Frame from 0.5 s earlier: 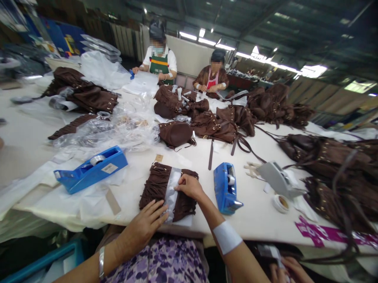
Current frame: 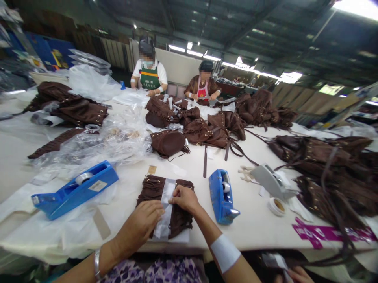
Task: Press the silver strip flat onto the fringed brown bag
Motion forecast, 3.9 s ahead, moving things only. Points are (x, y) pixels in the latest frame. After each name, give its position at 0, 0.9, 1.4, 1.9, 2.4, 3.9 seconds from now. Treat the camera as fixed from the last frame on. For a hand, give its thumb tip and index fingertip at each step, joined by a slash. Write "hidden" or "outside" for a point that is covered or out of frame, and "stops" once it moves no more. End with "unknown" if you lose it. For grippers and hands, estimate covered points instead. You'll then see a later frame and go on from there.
left hand: (159, 219)/(166, 215) (167, 217)/(172, 201) stops
right hand: (170, 203)/(175, 198) (173, 202)/(175, 197) (168, 251)/(164, 231) (165, 256)/(163, 235) (164, 255)/(161, 247) (177, 181)/(175, 175)

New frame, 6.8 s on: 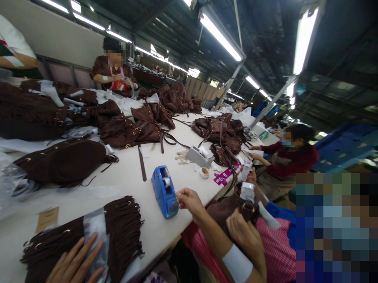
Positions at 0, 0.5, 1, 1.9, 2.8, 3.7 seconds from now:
fringed brown bag: hidden hidden (85, 255) (76, 265) (79, 259) (76, 262)
silver wrapping strip: hidden hidden (97, 252) (88, 258) (88, 253) (88, 257)
small piece of clear tape: hidden (177, 204) (177, 204) (87, 252) hidden hidden
right hand: (175, 195)/(177, 198) (177, 206)/(180, 212) (177, 207)/(180, 213) (90, 251)/(88, 252) (98, 245)/(89, 250) (97, 242)/(90, 244)

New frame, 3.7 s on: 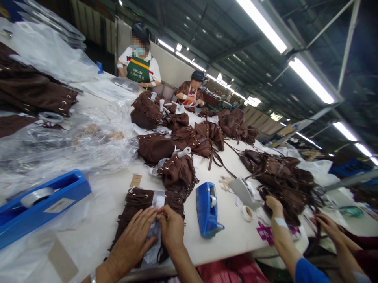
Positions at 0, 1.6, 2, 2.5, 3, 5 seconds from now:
silver wrapping strip: (155, 224) (161, 246) (168, 245) (179, 246) (186, 245) (188, 243)
right hand: (162, 217)/(158, 216) (157, 226)/(165, 217) (163, 218)/(168, 215) (161, 225)/(168, 214) (160, 211)/(167, 205) unknown

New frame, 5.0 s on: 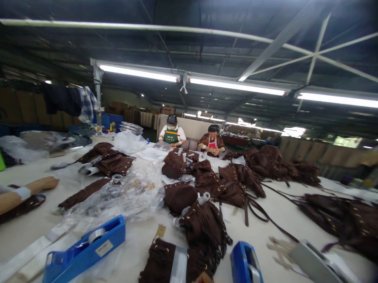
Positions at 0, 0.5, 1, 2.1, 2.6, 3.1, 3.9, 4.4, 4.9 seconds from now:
fringed brown bag: hidden outside outside outside (163, 270) outside outside outside outside
silver wrapping strip: (179, 266) (179, 266) outside (156, 256) (153, 250) (152, 255) (156, 232) (136, 245) outside

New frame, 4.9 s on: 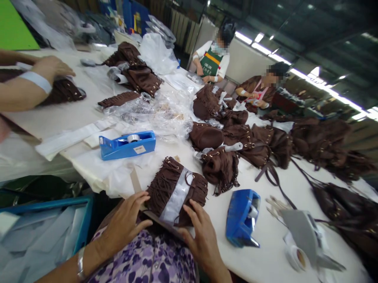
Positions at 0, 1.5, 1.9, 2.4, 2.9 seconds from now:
silver wrapping strip: (177, 197) (184, 191) (185, 190) (182, 188) (180, 190)
left hand: (149, 217)/(148, 198) (188, 228)/(194, 209) (187, 224)/(189, 212) (189, 224)/(188, 214) (173, 224)/(178, 215)
right hand: (185, 228)/(186, 207) (192, 225)/(191, 218) (193, 227)/(192, 219) (195, 220)/(195, 213) (191, 223)/(192, 206)

